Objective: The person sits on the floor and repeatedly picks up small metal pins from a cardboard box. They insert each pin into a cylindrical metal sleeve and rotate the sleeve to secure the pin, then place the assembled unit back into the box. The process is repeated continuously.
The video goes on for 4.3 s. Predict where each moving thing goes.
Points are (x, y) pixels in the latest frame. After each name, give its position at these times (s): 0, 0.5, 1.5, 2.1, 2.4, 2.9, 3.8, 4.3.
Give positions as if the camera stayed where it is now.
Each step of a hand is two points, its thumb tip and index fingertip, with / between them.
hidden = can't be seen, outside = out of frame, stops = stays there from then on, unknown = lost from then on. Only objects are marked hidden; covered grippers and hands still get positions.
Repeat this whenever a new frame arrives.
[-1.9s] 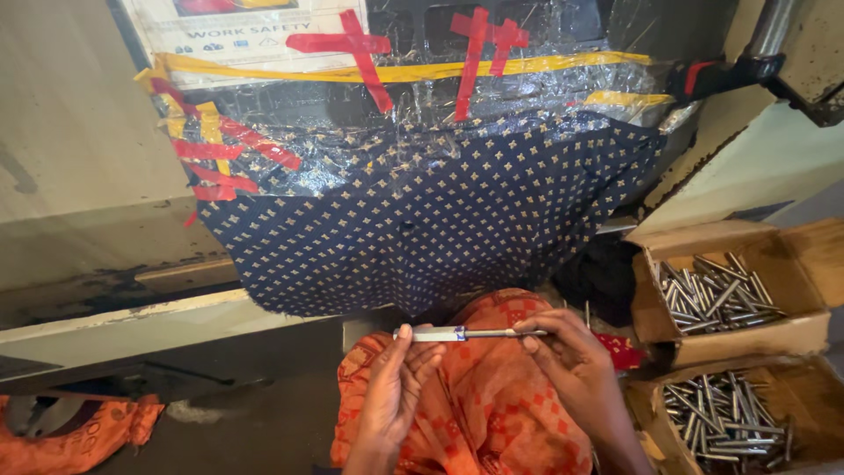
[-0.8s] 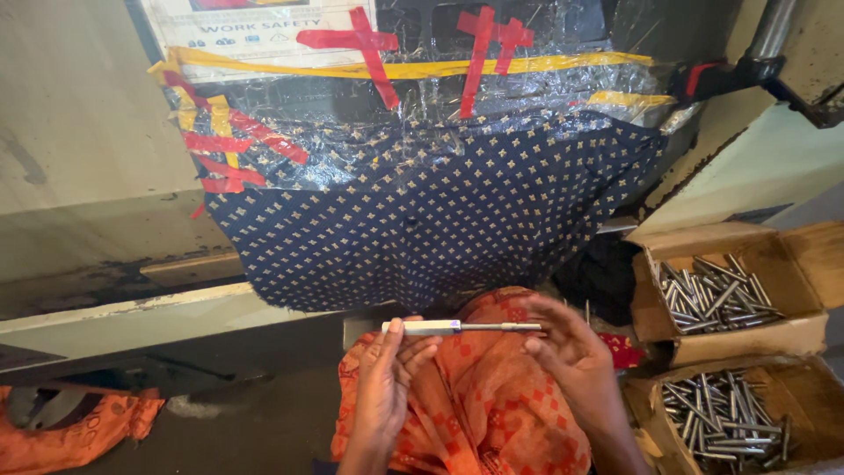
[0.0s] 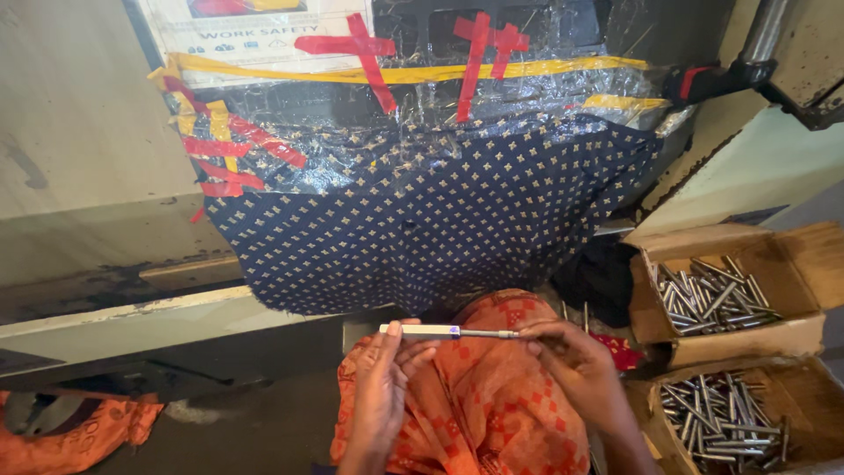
silver hexagonal sleeve tool with blue band: (425, 331) (440, 335) (433, 331) (435, 334) (442, 335) stops
left hand: (392, 325)/(417, 326) (406, 330)/(430, 328) (399, 326)/(424, 325) (401, 327)/(428, 326) (409, 328)/(433, 329) stops

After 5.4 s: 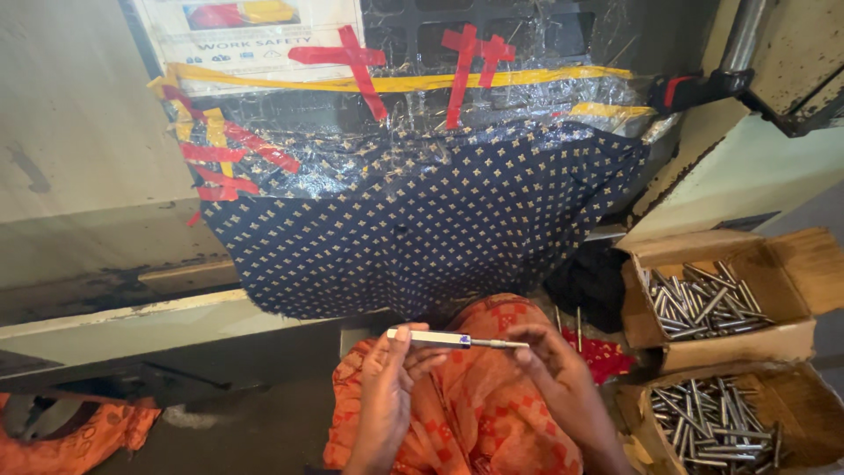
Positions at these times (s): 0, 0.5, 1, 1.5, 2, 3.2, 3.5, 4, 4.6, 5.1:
right hand: (517, 354)/(509, 338) (519, 353)/(512, 344) (525, 361)/(518, 350) (521, 358)/(515, 341) (520, 359)/(515, 343) (520, 364)/(510, 350) (516, 355)/(510, 343) (521, 370)/(517, 343) (514, 366)/(507, 356) (517, 364)/(513, 341)

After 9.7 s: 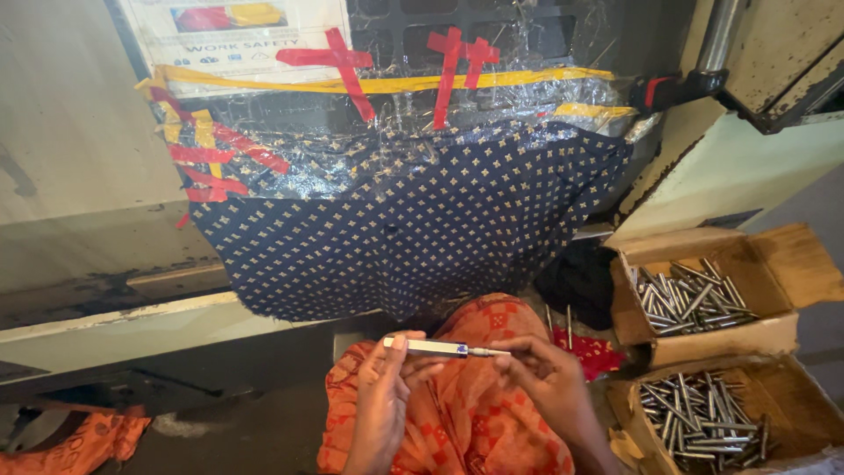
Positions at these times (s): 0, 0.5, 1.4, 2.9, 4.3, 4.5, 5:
silver hexagonal sleeve tool with blue band: (429, 346) (429, 343) (424, 342) (421, 338) (422, 336) (426, 336) (416, 332)
left hand: (396, 339)/(422, 338) (394, 338)/(421, 337) (392, 335)/(417, 333) (388, 330)/(414, 329) (390, 328)/(416, 327) (395, 327)/(421, 326) (385, 324)/(410, 321)
right hand: (504, 360)/(498, 354) (499, 355)/(492, 345) (507, 356)/(500, 346) (498, 344)/(492, 343) (512, 358)/(508, 343) (508, 355)/(503, 338) (509, 349)/(505, 344)

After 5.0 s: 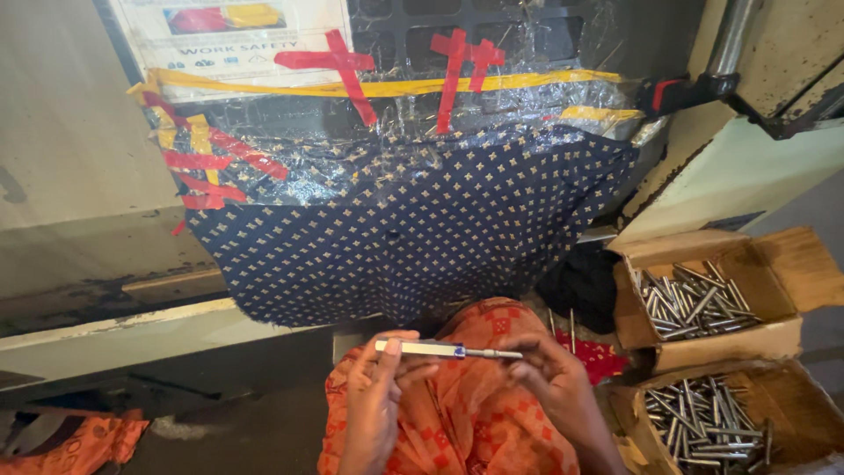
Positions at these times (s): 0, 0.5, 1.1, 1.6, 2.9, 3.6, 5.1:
silver hexagonal sleeve tool with blue band: (423, 348) (418, 344) (415, 344) (412, 349) (428, 345) (440, 341) (436, 340)
stepped steel pin: (494, 354) (490, 350) (488, 349) (487, 354) (503, 348) (511, 348) (511, 347)
left hand: (391, 341)/(417, 337) (386, 335)/(411, 333) (381, 339)/(407, 334) (378, 341)/(404, 336) (391, 339)/(416, 332) (406, 331)/(431, 328) (404, 334)/(428, 329)
right hand: (518, 362)/(513, 357) (512, 363)/(506, 347) (514, 358)/(507, 352) (513, 369)/(508, 355) (514, 352)/(507, 347) (527, 340)/(513, 342) (528, 361)/(521, 342)

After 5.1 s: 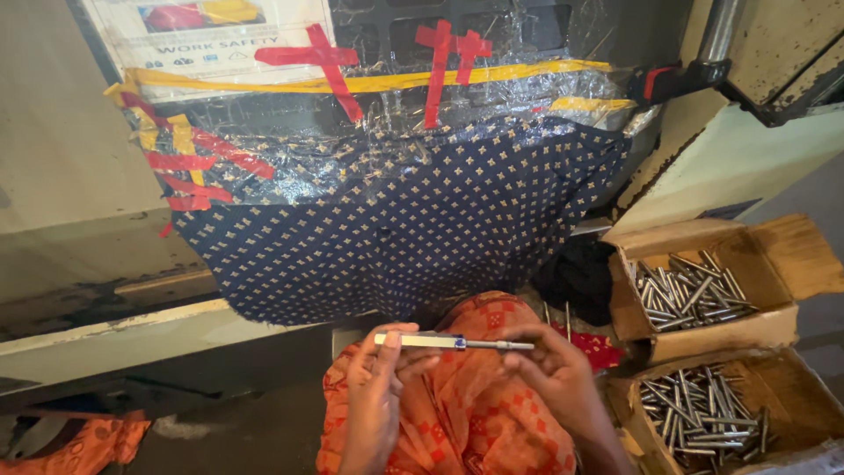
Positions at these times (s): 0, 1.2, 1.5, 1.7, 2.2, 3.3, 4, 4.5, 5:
right hand: (517, 359)/(511, 340) (515, 348)/(506, 344) (513, 354)/(504, 344) (510, 354)/(502, 339) (512, 345)/(505, 353) (521, 353)/(515, 339) (524, 352)/(517, 339) (521, 350)/(515, 337) (528, 339)/(519, 342)

